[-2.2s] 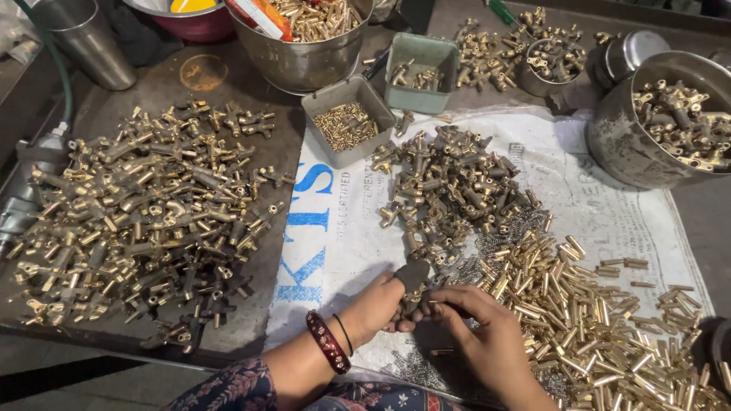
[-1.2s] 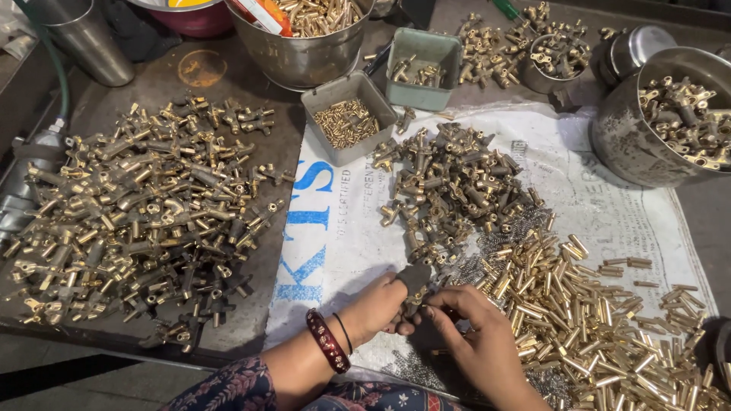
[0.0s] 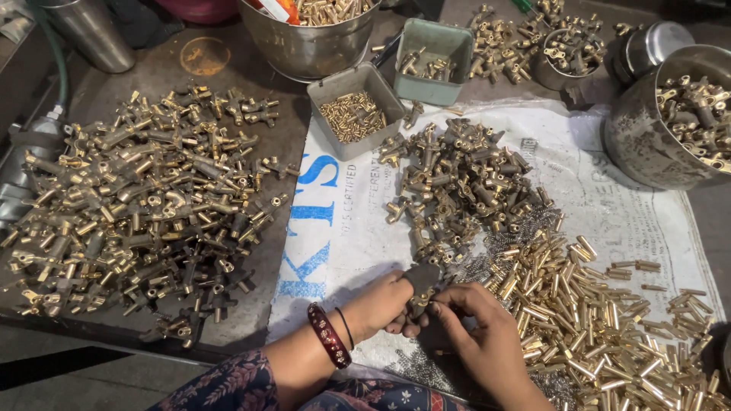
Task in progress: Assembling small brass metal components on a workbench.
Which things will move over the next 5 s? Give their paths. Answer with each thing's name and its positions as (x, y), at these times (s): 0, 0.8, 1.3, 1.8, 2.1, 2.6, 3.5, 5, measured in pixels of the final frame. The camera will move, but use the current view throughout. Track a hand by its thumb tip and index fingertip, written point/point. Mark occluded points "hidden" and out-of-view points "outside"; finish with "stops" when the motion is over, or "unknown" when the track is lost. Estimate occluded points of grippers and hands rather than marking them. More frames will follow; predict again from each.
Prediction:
bunch of brass valve bodies: (418, 301) (416, 308) (417, 317) (421, 285) (423, 277) (413, 278) (404, 280) (439, 311)
left hand: (425, 272)/(430, 305) (421, 285)/(424, 309) (428, 288)/(427, 319) (416, 265)/(421, 288) (414, 269)/(428, 265) (414, 298)/(433, 281) (408, 303)/(417, 264) (445, 333)/(458, 319)
right hand: (440, 312)/(441, 302) (436, 314)/(438, 304) (432, 319)/(438, 311) (458, 287)/(457, 265) (442, 303)/(445, 278) (453, 323)/(453, 306) (419, 335)/(421, 318) (588, 250)/(585, 244)

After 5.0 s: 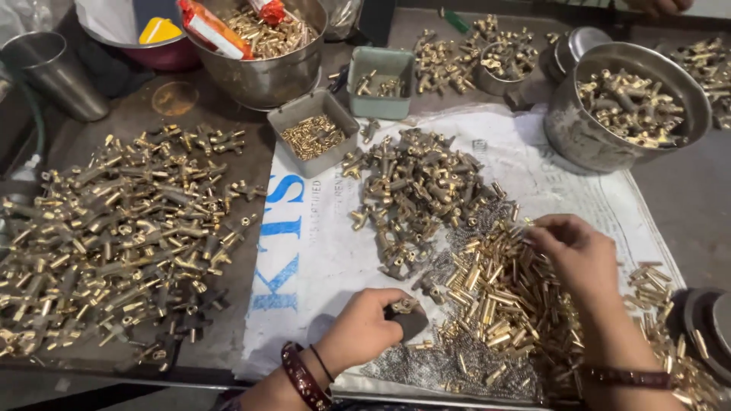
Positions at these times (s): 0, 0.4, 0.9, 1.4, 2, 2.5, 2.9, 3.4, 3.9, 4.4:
bunch of brass valve bodies: (403, 307) (403, 308) (407, 316) (387, 326) (385, 306) (384, 320) (388, 330) (388, 315) (385, 300) (402, 312)
small brass pin: (527, 226) (417, 297) (417, 307) hidden hidden hidden hidden hidden hidden hidden
left hand: (410, 326)/(422, 313) (410, 327)/(420, 315) (407, 336)/(415, 333) (406, 302)/(410, 321) (394, 272)/(397, 310) (386, 293)/(398, 303) (405, 306)/(409, 320) (409, 307)/(426, 290) (404, 307)/(418, 303) (405, 330)/(422, 315)
right hand: (534, 233)/(532, 229) (427, 299)/(423, 292) (425, 313)/(425, 304) (496, 297)/(496, 285) (442, 333)/(452, 325) (405, 318)/(409, 306) (433, 304)/(436, 295) (439, 303)/(441, 282) (434, 342)/(423, 321) (441, 315)/(447, 295)

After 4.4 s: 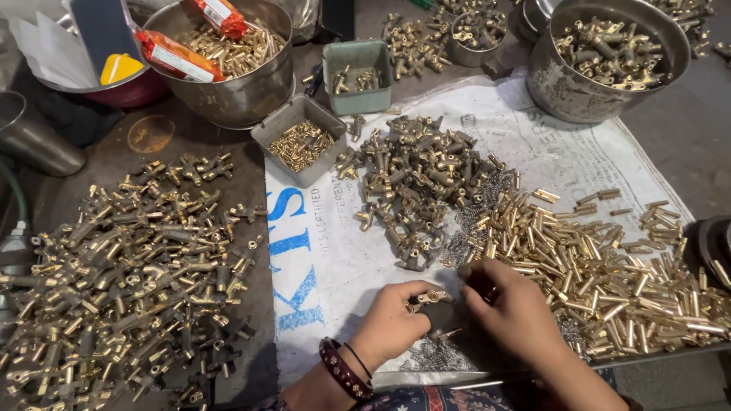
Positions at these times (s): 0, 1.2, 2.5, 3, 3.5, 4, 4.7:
bunch of brass valve bodies: (426, 299) (419, 293) (417, 333) (412, 317) (409, 316) (418, 328) (419, 290)
left hand: (433, 316)/(447, 298) (442, 306)/(449, 293) (441, 304)/(450, 313) (421, 279)/(436, 299) (400, 286)/(411, 286) (434, 294)/(446, 309) (443, 302)/(435, 268)
right hand: (465, 294)/(467, 273) (482, 260)/(488, 242) (452, 305)/(443, 291) (445, 270)/(442, 261) (436, 302)/(435, 290) (454, 272)/(454, 261) (449, 249)/(445, 233)

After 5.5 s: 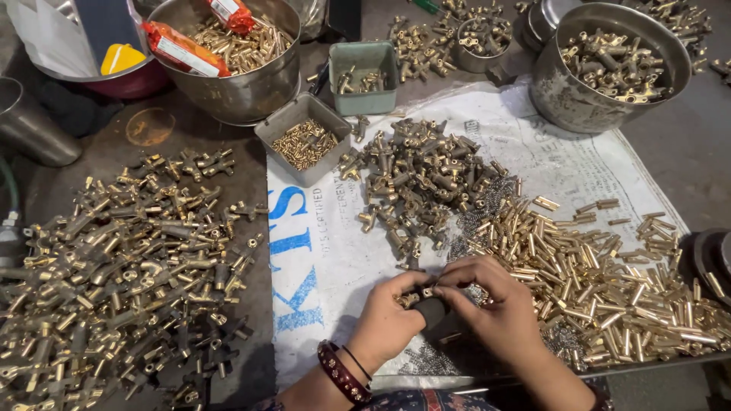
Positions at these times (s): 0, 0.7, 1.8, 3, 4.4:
bunch of brass valve bodies: (417, 296) (418, 294) (411, 323) (384, 299) (243, 240)
left hand: (429, 309)/(435, 286) (437, 306)/(435, 292) (432, 304)/(440, 307) (378, 257)/(401, 270) (258, 243)/(250, 220)
right hand: (441, 294)/(447, 283) (551, 210)/(556, 203) (464, 299)/(465, 271) (424, 298)/(423, 287) (502, 280)/(503, 264)

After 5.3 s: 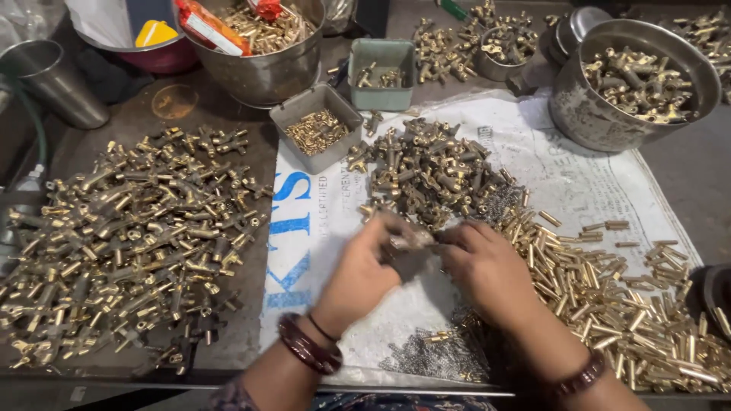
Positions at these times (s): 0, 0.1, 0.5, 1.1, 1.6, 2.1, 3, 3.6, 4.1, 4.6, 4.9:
brass valve body: (411, 240) (428, 276) (426, 294) (421, 291) (413, 276) (427, 287) (406, 287) (407, 289) (385, 250) (379, 248) (393, 263)
left hand: (422, 259)/(414, 239) (442, 295)/(433, 272) (417, 315)/(435, 296) (425, 309)/(438, 295) (413, 295)/(434, 276) (423, 306)/(435, 291) (410, 267)/(420, 282) (414, 273)/(419, 293) (381, 242)/(391, 238) (374, 234)/(388, 235) (384, 246)/(398, 242)
right hand: (450, 265)/(442, 252) (447, 261)/(435, 247) (444, 262)/(441, 242) (436, 287)/(437, 277) (559, 224)/(566, 216) (452, 279)/(445, 267) (454, 305)/(441, 305) (549, 214)/(542, 206) (405, 302)/(425, 248) (461, 342)/(455, 316) (467, 285)/(465, 270)

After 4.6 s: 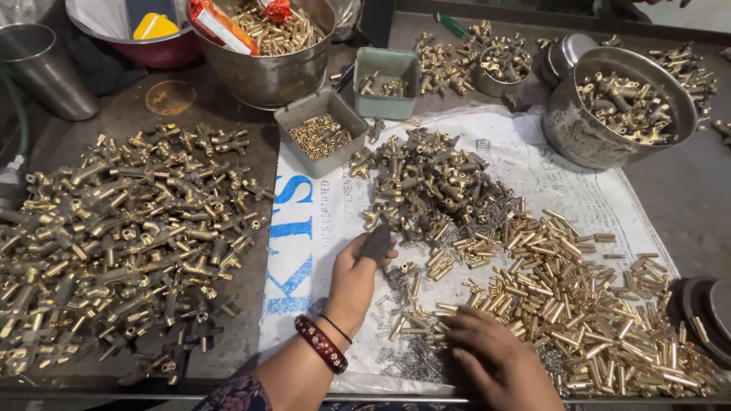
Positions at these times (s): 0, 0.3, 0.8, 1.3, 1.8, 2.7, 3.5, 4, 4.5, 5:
brass valve body: (383, 253) (397, 268) (405, 293) (407, 306) (409, 277) (413, 272) (419, 289) (427, 301) (428, 300) (404, 328)
left hand: (378, 240)/(391, 241) (388, 251)/(402, 248) (400, 264)/(415, 277) (415, 273)/(423, 298) (396, 278)/(410, 260) (413, 292)/(423, 268) (428, 307)/(440, 292) (420, 324)/(430, 296) (424, 324)/(436, 310) (428, 306)/(435, 315)
right hand: (463, 348)/(456, 322) (468, 291)/(466, 277) (431, 296)/(431, 282) (423, 304)/(430, 294) (444, 245)/(446, 226) (443, 262)/(445, 250) (493, 272)/(495, 256) (457, 293)/(452, 276) (449, 305)/(443, 290) (442, 315)/(442, 279)

